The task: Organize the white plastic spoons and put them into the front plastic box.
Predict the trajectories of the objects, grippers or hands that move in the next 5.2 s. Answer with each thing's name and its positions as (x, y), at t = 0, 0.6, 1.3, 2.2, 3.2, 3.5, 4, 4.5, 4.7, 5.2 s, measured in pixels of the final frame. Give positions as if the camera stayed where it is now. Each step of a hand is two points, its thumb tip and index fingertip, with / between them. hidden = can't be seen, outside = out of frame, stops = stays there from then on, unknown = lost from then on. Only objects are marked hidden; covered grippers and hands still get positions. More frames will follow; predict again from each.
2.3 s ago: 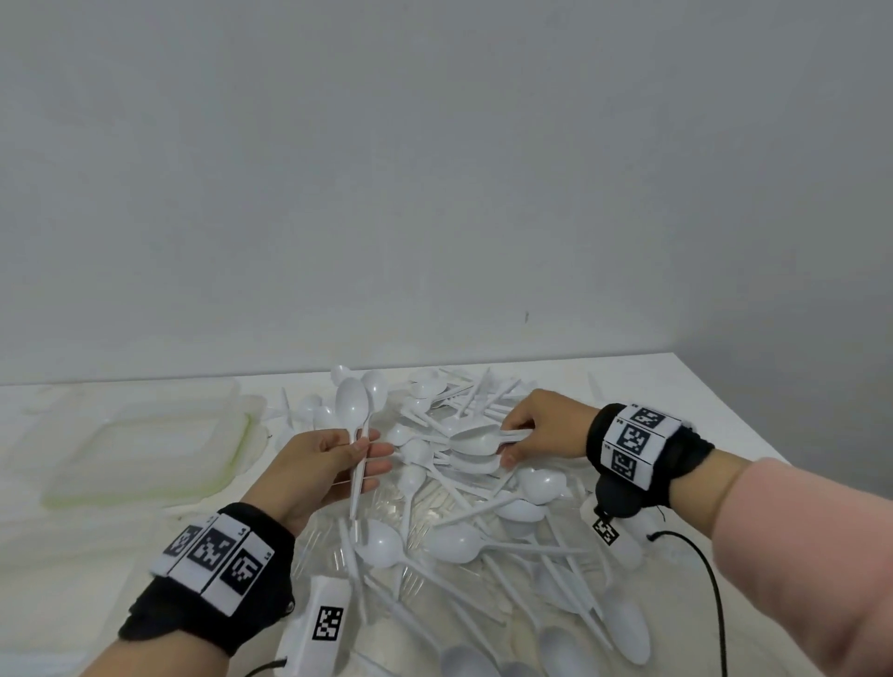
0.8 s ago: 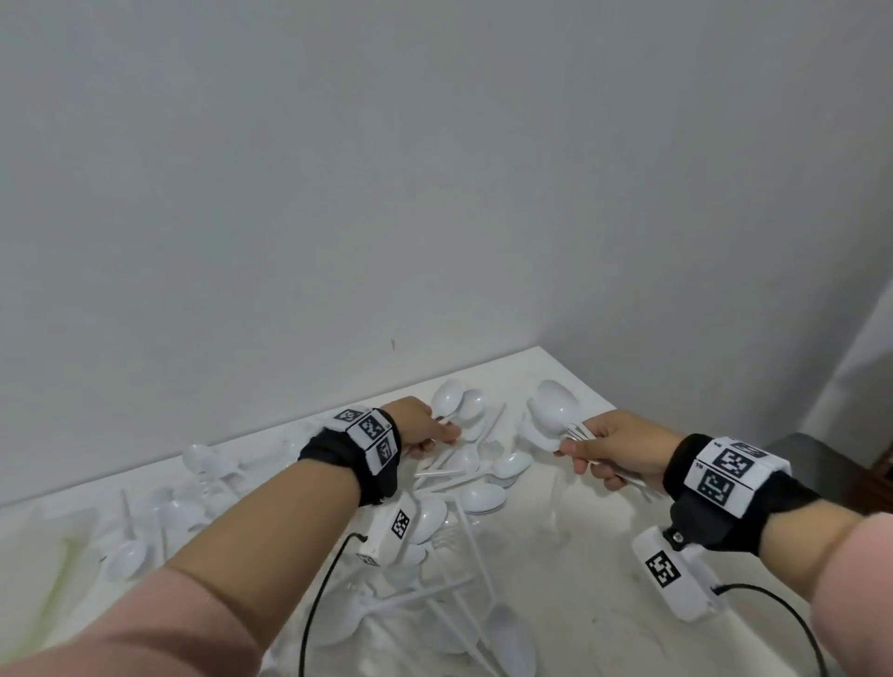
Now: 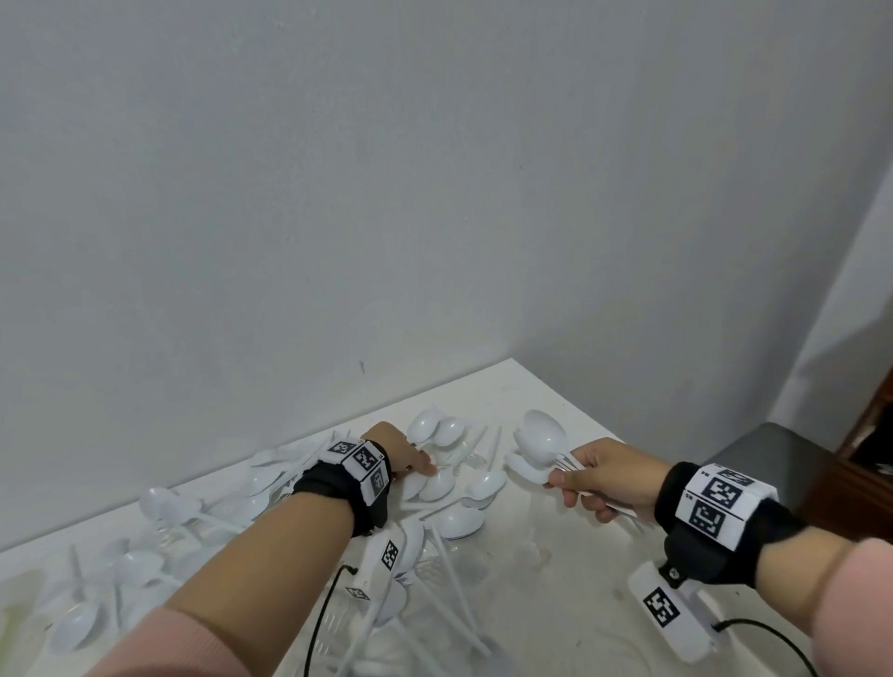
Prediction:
bunch of white plastic spoons: (430, 436) (373, 400) (190, 526) (107, 535) outside outside (59, 563) (57, 585) (60, 593) (43, 601)
small bunch of white plastic spoons: (565, 458) (535, 452) (416, 482) (376, 491) (257, 506) (265, 473) (223, 481) (223, 528) (233, 526) (269, 480)
left hand: (439, 470)/(414, 468) (384, 414)/(386, 424) (200, 547)/(189, 562) (139, 571)/(116, 574) (2, 653)/outside (13, 641)/outside (98, 597)/(83, 598) (117, 602)/(101, 612) (125, 592)/(114, 610) (84, 589)/(102, 615)
right hand: (550, 480)/(551, 491) (523, 475)/(528, 484) (409, 509)/(428, 519) (372, 515)/(389, 527) (273, 541)/(284, 521) (269, 511)/(284, 507) (188, 548)/(211, 538) (185, 615)/(209, 596) (195, 617)/(217, 601) (202, 535)/(224, 535)

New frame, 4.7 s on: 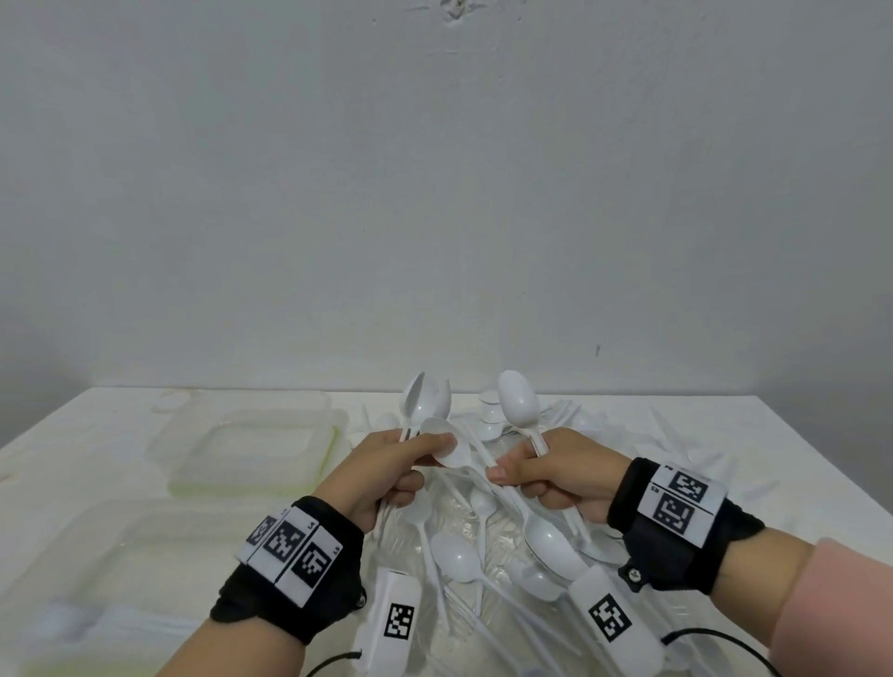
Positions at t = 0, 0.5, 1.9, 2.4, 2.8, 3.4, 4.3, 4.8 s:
bunch of white plastic spoons: (416, 422) (405, 423) (398, 433) (395, 433) (409, 432) (427, 440) (428, 465) (445, 468)
small bunch of white plastic spoons: (530, 427) (561, 405) (572, 422) (541, 470) (548, 465) (523, 485) (515, 406) (508, 418)
left hand: (449, 440)/(439, 449) (426, 427)/(430, 449) (436, 429)/(443, 429) (431, 417)/(445, 429) (429, 412)/(449, 413) (450, 428)/(472, 440) (447, 459)/(463, 475) (459, 455)/(493, 486)
right hand: (491, 478)/(510, 474) (505, 424)/(517, 432) (521, 432)/(537, 448) (502, 495)/(483, 462) (503, 490)/(483, 461) (495, 501)/(484, 509) (489, 441)/(492, 424) (478, 461)/(485, 447)

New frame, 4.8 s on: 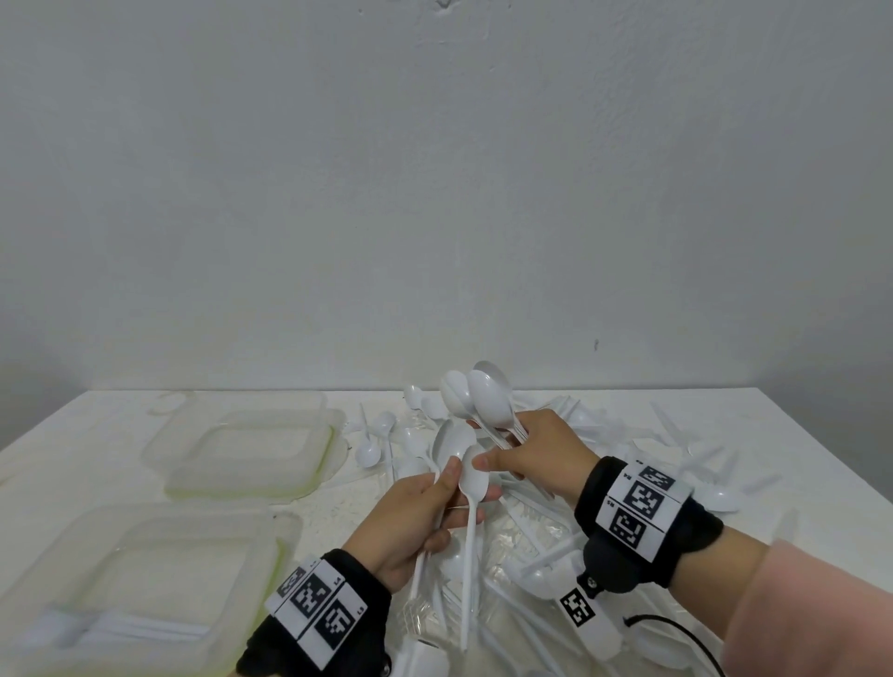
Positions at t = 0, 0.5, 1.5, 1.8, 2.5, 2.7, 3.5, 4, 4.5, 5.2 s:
bunch of white plastic spoons: (441, 468) (408, 438) (420, 450) (428, 442) (429, 447) (428, 450) (447, 486) (419, 477) stops
small bunch of white plastic spoons: (504, 416) (506, 438) (533, 466) (541, 467) (527, 479) (522, 487) (534, 431) (544, 454) (507, 501) (544, 475)
left hand: (455, 454)/(490, 485) (421, 418)/(440, 440) (456, 430)/(467, 446) (453, 423)/(480, 439) (454, 427)/(477, 448) (451, 429)/(476, 451) (467, 465)/(507, 499) (435, 451)/(472, 464) (437, 447)/(478, 459) (437, 446)/(440, 430)
right hand: (474, 460)/(481, 446) (486, 452)/(487, 481) (489, 488)/(497, 492) (495, 482)/(497, 487) (488, 491)/(489, 495) (485, 505)/(492, 525) (494, 451)/(501, 447) (499, 473)/(503, 459) (476, 516)/(495, 540) (499, 485)/(489, 497)

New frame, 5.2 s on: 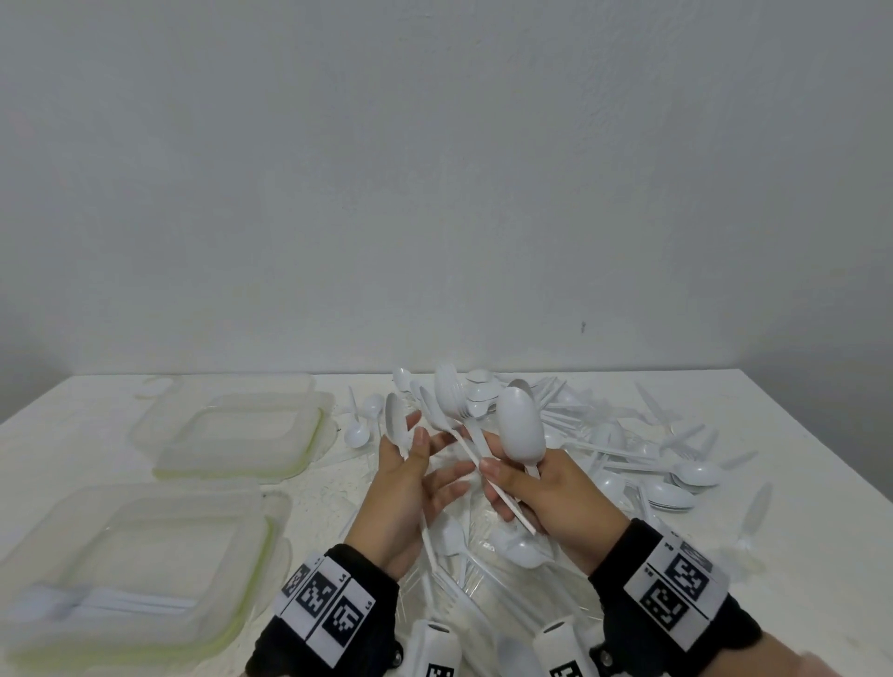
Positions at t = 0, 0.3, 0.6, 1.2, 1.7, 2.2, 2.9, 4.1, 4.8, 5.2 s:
bunch of white plastic spoons: (406, 454) (417, 457) (425, 466) (459, 474) (460, 482) (466, 475) (456, 481) (458, 482) (472, 488) (471, 483)
small bunch of white plastic spoons: (527, 449) (529, 453) (515, 464) (508, 471) (488, 483) (508, 475) (506, 482) (522, 426) stops
left hand: (423, 423)/(426, 408) (399, 421)/(426, 423) (410, 418)/(442, 423) (442, 437)/(462, 437) (447, 433)/(466, 436) (439, 427)/(471, 437) (418, 405)/(439, 410) (427, 395)/(446, 395) (433, 404)/(473, 409) (426, 410)/(462, 413)
right hand: (483, 460)/(474, 472) (482, 464)/(478, 486) (473, 472)/(479, 501) (474, 482)/(479, 510) (463, 495)/(469, 514) (472, 490)/(470, 510) (469, 510)/(471, 523) (497, 438)/(498, 447) (485, 444)/(485, 456) (496, 441)/(488, 452)

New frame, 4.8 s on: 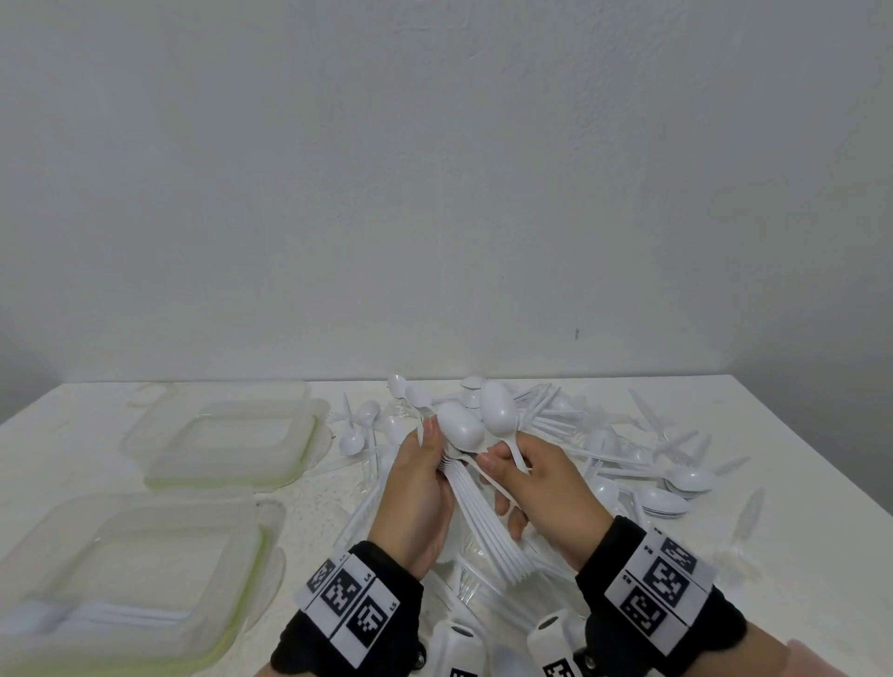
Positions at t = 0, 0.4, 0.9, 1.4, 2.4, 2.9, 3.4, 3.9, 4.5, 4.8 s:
bunch of white plastic spoons: (467, 496) (466, 491) (463, 491) (460, 491) (469, 503) (438, 473) (433, 466) (439, 456) (457, 452) (395, 441)
small bunch of white plastic spoons: (508, 437) (512, 434) (495, 442) (492, 457) hidden hidden hidden hidden hidden hidden
left hand: (428, 412)/(468, 417) (421, 418)/(456, 420) (426, 410)/(448, 410) (425, 409)/(443, 424) (431, 415)/(453, 423) (396, 409)/(412, 409) (387, 406)/(387, 397) (387, 426)/(393, 415) (399, 446)/(392, 425) (338, 452)/(320, 427)
right hand: (480, 451)/(480, 464) (491, 448)/(483, 459) (473, 462)/(459, 446) (469, 474)/(451, 456) (458, 469)/(452, 494) (467, 524)/(440, 453) (469, 504)/(447, 451) (491, 494)/(459, 452) (517, 473)/(502, 442) (467, 457)/(445, 427)

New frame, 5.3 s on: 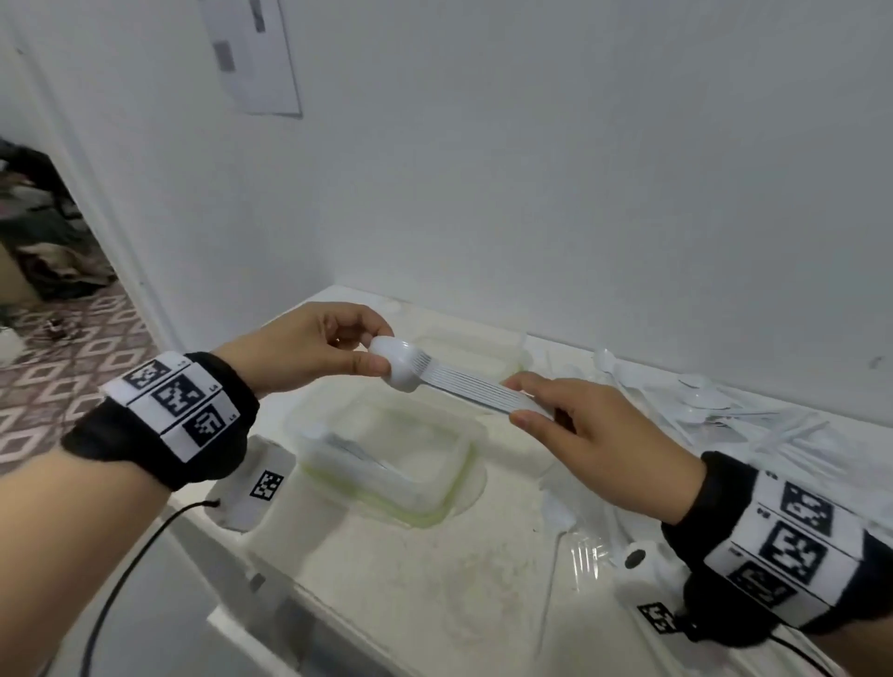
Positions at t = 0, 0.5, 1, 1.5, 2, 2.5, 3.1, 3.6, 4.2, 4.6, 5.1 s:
bunch of white plastic spoons: (453, 381) (372, 401) (371, 419) (367, 435) stops
left hand: (392, 368)/(396, 349) (335, 393)/(341, 375) (340, 411)/(344, 394) (338, 423)/(358, 412) (342, 408)/(358, 416) (343, 405)/(357, 414) (341, 406)/(352, 416) (346, 398)/(342, 423) (343, 408)/(355, 419) (344, 408)/(339, 420) (343, 408)/(353, 418)
right hand: (514, 401)/(493, 375) (406, 413)/(413, 400) (407, 436)/(427, 443) (401, 445)/(408, 433) (385, 455)/(387, 436) (381, 448)/(384, 433) (377, 442)/(381, 430) (387, 436)/(383, 437) (377, 436)/(376, 431) (375, 437)/(377, 433) (373, 436)/(374, 425)

